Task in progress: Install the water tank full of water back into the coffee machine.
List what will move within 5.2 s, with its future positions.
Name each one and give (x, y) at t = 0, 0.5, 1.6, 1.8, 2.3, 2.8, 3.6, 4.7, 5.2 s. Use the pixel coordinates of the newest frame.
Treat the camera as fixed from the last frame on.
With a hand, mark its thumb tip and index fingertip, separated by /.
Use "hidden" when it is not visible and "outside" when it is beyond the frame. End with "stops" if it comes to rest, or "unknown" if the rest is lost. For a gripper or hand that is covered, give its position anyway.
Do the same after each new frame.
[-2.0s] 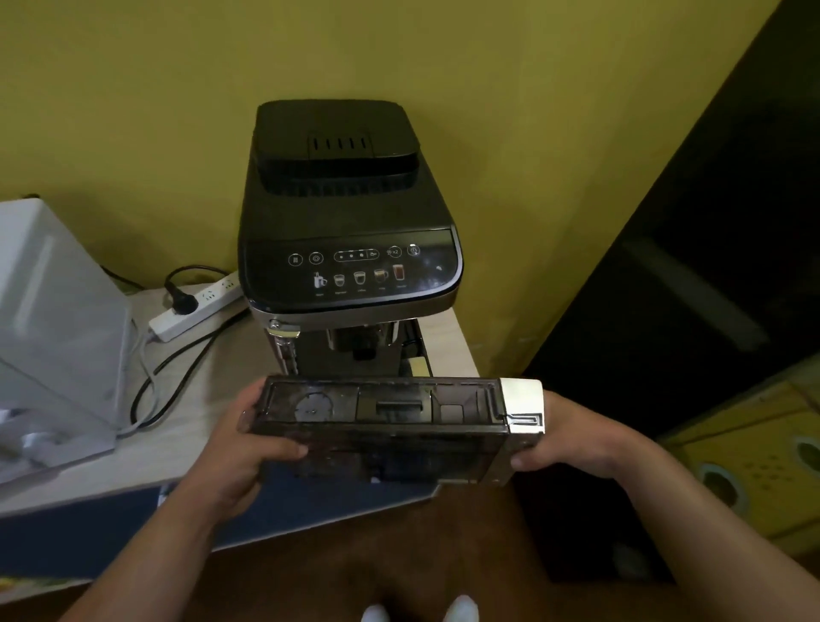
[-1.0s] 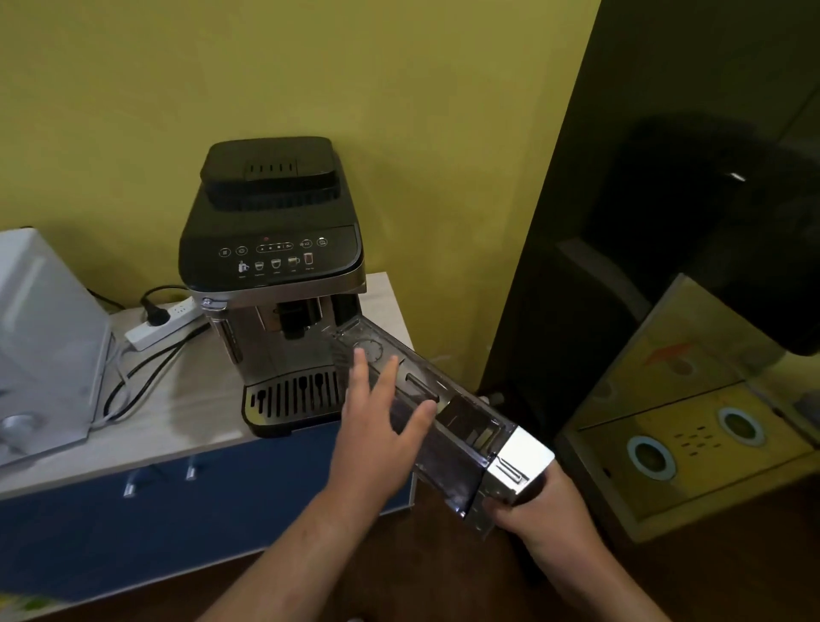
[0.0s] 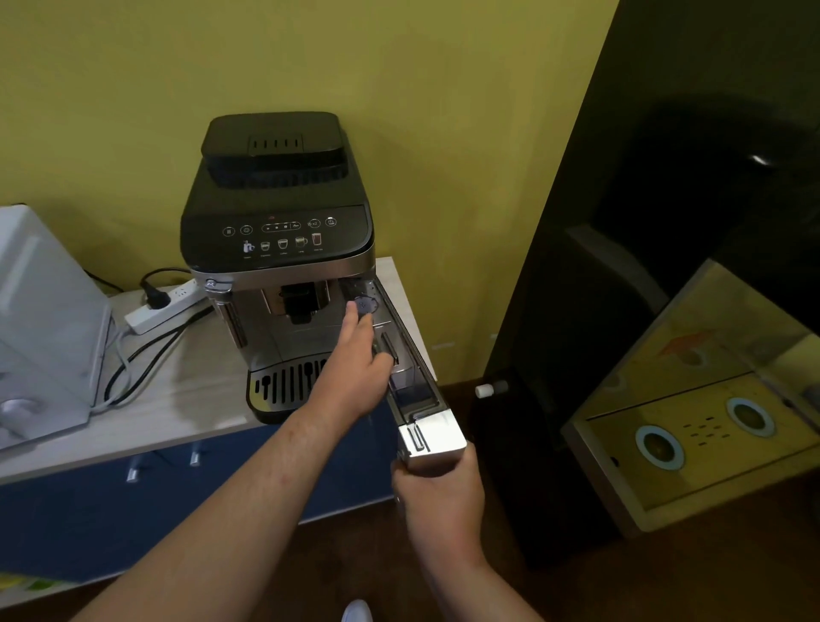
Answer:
clear water tank with silver front: (402, 372) (390, 366) (383, 365) (381, 359) (383, 352) (384, 349) (377, 358) (389, 351) (377, 349)
left hand: (382, 350)/(372, 301) (368, 344)/(364, 297) (366, 333)/(354, 309) (366, 329)/(356, 303) (367, 325)/(361, 302) (366, 319)/(360, 297) (364, 330)/(360, 314) (369, 328)/(374, 308) (345, 369)/(365, 360)
right hand: (385, 469)/(426, 429) (359, 459)/(404, 424) (352, 461)/(394, 426) (350, 453)/(391, 421) (355, 441)/(396, 407) (359, 432)/(396, 401) (347, 447)/(383, 411) (368, 439)/(400, 398) (353, 436)/(387, 401)

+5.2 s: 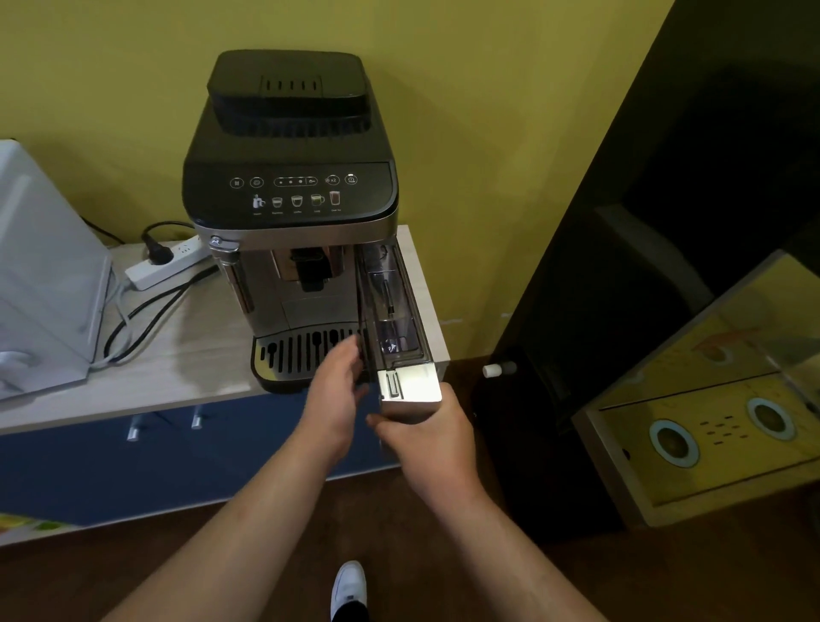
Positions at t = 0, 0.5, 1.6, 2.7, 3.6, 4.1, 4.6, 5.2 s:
clear water tank with silver front: (396, 326) (384, 326) (373, 331) (374, 329) (372, 329) (386, 333) (376, 318) (382, 294)
left hand: (359, 345)/(381, 336) (425, 433)/(360, 367) (425, 427)/(385, 384) (425, 421)/(380, 385) (428, 415)/(370, 374) (450, 418)/(393, 376) (425, 399)/(380, 361) (417, 353)/(381, 323)
right hand: (366, 418)/(404, 383) (433, 424)/(394, 405) (384, 266)/(369, 282) (383, 259)/(366, 278) (386, 261)/(367, 276) (388, 256)/(371, 280) (386, 243)/(367, 262) (380, 215)/(357, 240)

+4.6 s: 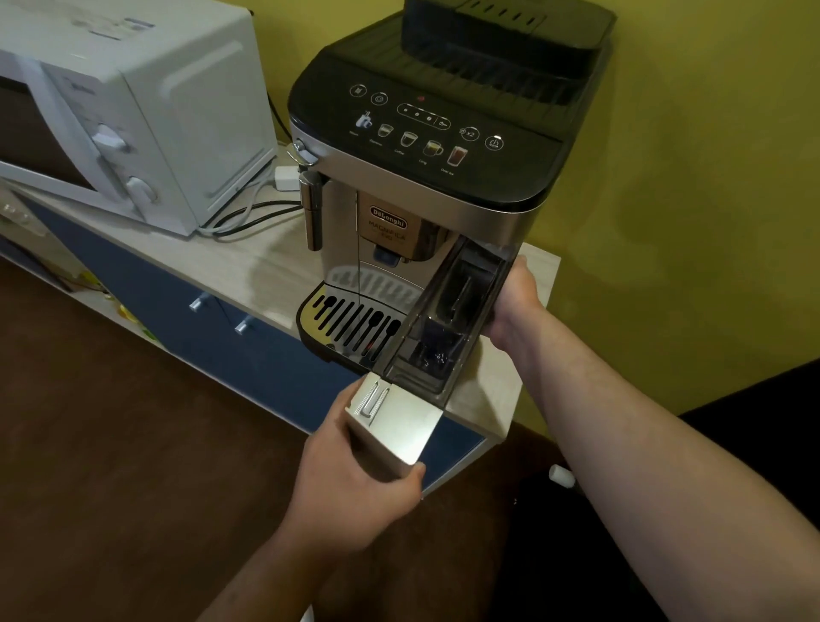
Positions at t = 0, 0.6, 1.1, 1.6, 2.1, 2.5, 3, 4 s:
clear water tank with silver front: (436, 336) (455, 311) (456, 303) (458, 304) (467, 293) (470, 287) (473, 277) (486, 272)
left hand: (421, 475)/(391, 391) (454, 409)/(427, 345) (465, 388)/(442, 328) (452, 371)/(400, 305) (465, 339)/(409, 286) (479, 316)/(421, 269) (485, 346)/(449, 279) (515, 354)/(486, 274)
right hand: (510, 258)/(473, 267) (524, 223)/(481, 238) (523, 222)/(496, 234) (524, 244)/(475, 246) (531, 229)/(485, 233) (535, 211)/(492, 217) (532, 213)/(501, 226) (539, 210)/(499, 223)

